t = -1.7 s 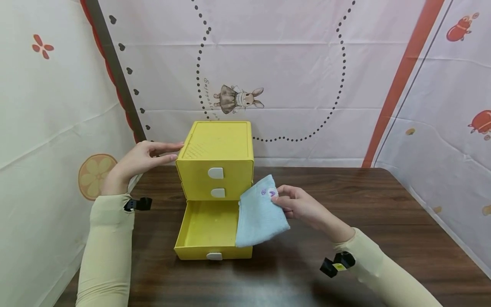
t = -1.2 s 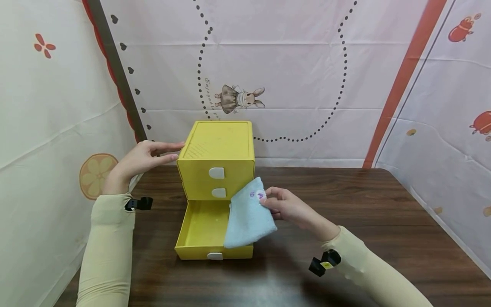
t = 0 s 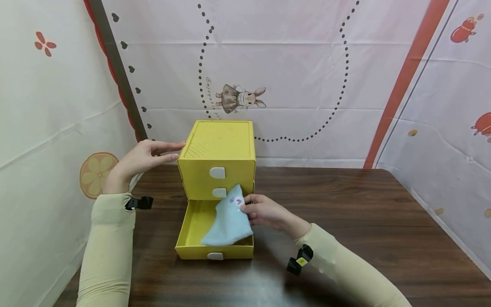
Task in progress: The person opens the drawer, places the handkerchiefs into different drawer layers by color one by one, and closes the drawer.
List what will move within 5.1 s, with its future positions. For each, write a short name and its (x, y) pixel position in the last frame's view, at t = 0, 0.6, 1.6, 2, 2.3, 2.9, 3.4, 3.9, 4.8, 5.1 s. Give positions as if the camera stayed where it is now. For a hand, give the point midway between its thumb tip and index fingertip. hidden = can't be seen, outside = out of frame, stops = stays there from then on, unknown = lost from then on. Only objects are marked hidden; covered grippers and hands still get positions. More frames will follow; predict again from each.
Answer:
right hand: (237, 209) (239, 214) (236, 217) (236, 222) (236, 223) (236, 223) (238, 220) (236, 224) (230, 244) (227, 256)

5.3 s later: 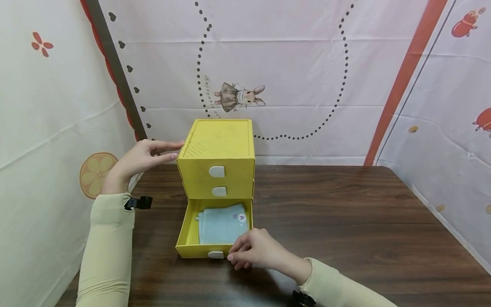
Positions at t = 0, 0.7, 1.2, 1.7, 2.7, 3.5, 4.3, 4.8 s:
yellow drawer with white handle: (216, 235) (215, 235) (215, 235) (217, 231) (218, 221) (219, 214) (220, 210) (220, 207)
right hand: (224, 260) (219, 266) (218, 266) (219, 259) (219, 240) (219, 227) (222, 219) (221, 216)

